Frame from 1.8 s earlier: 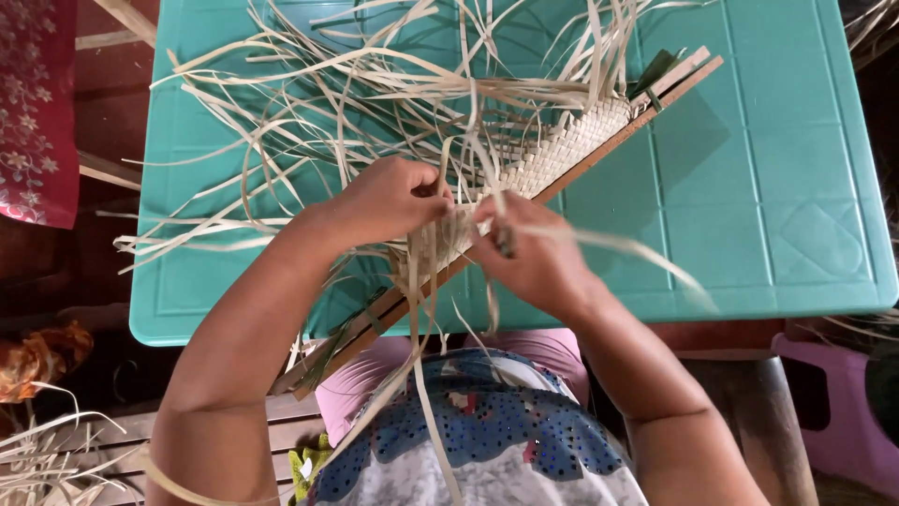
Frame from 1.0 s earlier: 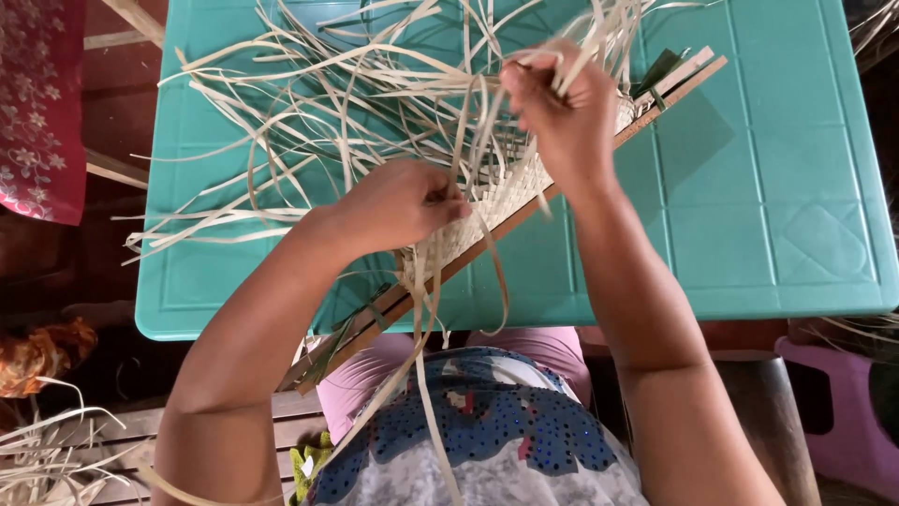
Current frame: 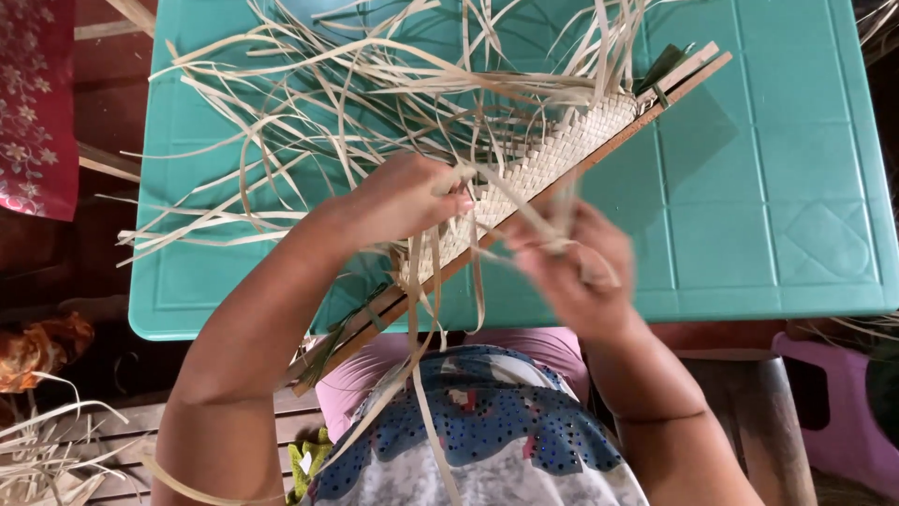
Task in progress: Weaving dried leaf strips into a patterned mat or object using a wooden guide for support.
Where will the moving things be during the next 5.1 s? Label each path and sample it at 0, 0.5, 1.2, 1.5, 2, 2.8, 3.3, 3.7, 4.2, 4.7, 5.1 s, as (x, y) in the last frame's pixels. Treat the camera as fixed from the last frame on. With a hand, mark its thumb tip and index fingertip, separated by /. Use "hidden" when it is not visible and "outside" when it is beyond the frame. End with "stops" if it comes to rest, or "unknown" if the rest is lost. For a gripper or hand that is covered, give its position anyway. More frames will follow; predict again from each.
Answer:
left hand: (466, 206)/(440, 211) (466, 196)/(436, 218) (466, 197)/(419, 208) (469, 192)/(429, 209) (508, 115)/(524, 121) (382, 287)/(387, 299) (467, 353)/(448, 339) (514, 298)/(531, 264) (508, 285)/(510, 259) (480, 232)/(498, 212) (476, 211)/(483, 211)
right hand: (523, 246)/(509, 242) (492, 204)/(487, 215) (487, 190)/(482, 183) (470, 231)/(486, 227) (477, 311)/(457, 234) (756, 351)/(687, 446) (511, 314)/(522, 309) (519, 175)/(512, 168) (485, 173)/(513, 182) (479, 190)/(485, 194) (476, 178)/(496, 185)

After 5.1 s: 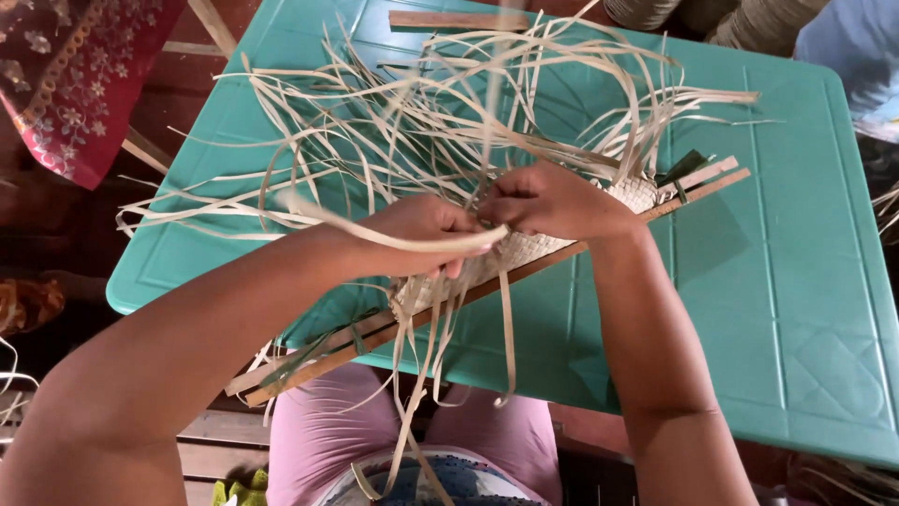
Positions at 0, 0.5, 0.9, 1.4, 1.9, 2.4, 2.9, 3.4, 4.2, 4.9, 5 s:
left hand: (476, 246)/(483, 251) (490, 252)/(494, 225) (490, 248)/(484, 250) (232, 173)/(229, 215) (452, 217)/(442, 205) (457, 231)/(448, 228) (455, 232)/(443, 231) (448, 228)/(443, 226) (447, 232)/(450, 240) (447, 253)/(446, 264) (454, 244)/(449, 258)
right hand: (483, 215)/(502, 228) (506, 196)/(495, 204) (564, 158)/(547, 110) (511, 213)/(517, 220) (506, 236)/(511, 234) (502, 239)/(539, 240) (506, 233)/(539, 240) (502, 235)/(513, 235) (504, 243)/(516, 241) (530, 264)/(543, 257) (531, 261)/(542, 254)

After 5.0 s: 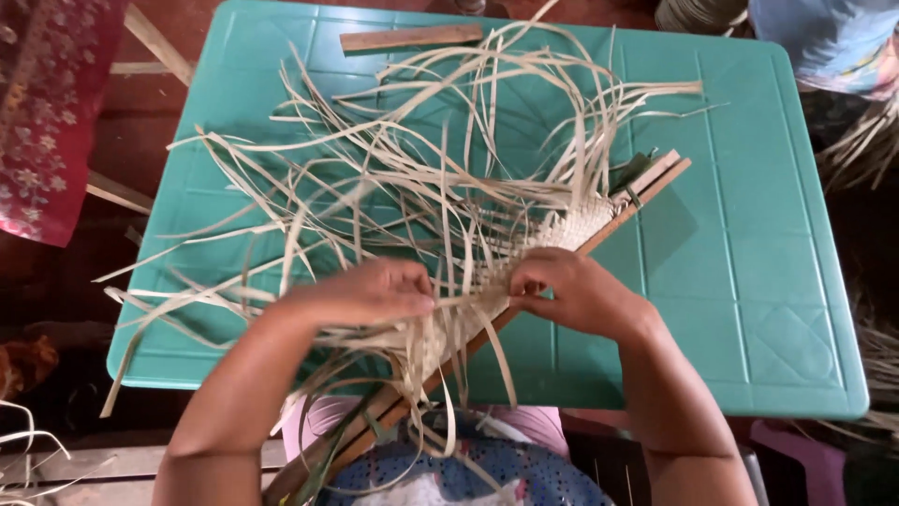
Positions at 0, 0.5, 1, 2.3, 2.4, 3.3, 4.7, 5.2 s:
woven leaf-strip mat on wooden guide: (492, 290) (474, 298) (469, 296) (493, 288) stops
left hand: (433, 303)/(430, 312) (428, 307)/(427, 310) (425, 297)/(426, 299) (427, 293)/(427, 297) (431, 291)/(429, 296) (440, 289)/(431, 300) (443, 291)/(435, 303) (451, 288)/(429, 302)
right hand: (505, 302)/(515, 292) (481, 302)/(483, 294) (425, 282)/(438, 273) (435, 324)/(455, 320) (436, 324)/(456, 318) (479, 283)/(475, 263) (457, 339)/(466, 334) (470, 286)/(465, 289)

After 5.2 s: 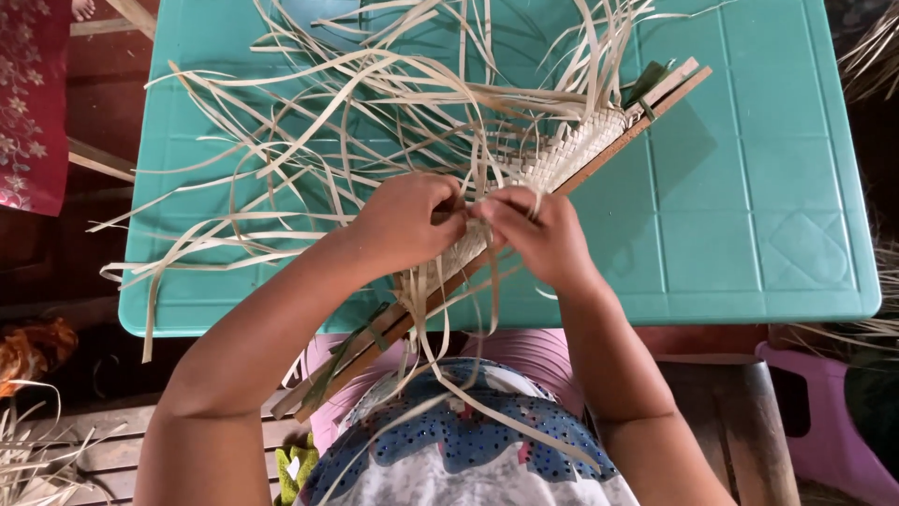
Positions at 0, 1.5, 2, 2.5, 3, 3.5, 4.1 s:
left hand: (463, 211)/(442, 228) (468, 214)/(450, 225) (476, 206)/(444, 218) (478, 208)/(445, 221) (482, 211)/(458, 223) (479, 218)/(469, 227) (516, 200)/(511, 194)
right hand: (483, 207)/(478, 211) (506, 233)/(512, 234) (479, 251)/(485, 248) (495, 184)/(489, 190) (499, 188)/(497, 191) (507, 228)/(514, 223) (528, 240)/(537, 210)

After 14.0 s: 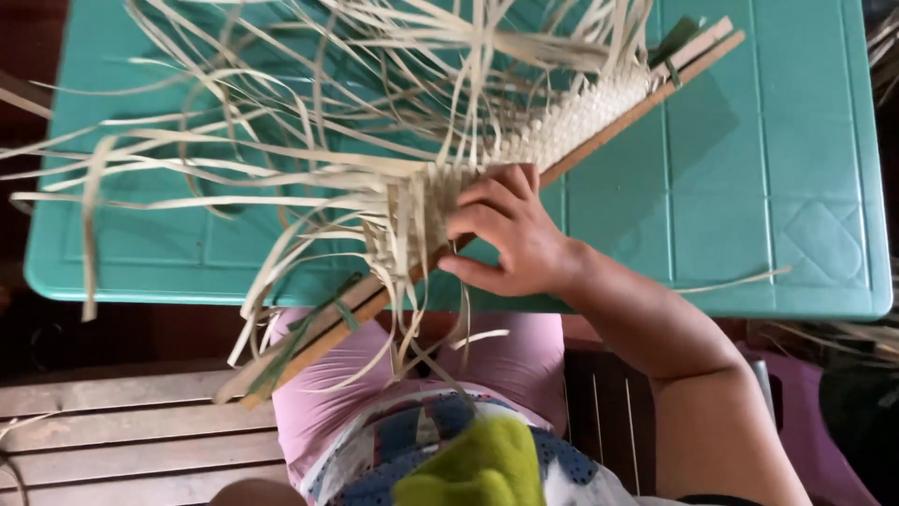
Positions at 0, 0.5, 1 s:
right hand: (441, 260)/(452, 234) (509, 145)/(503, 145) (481, 139)/(500, 142)

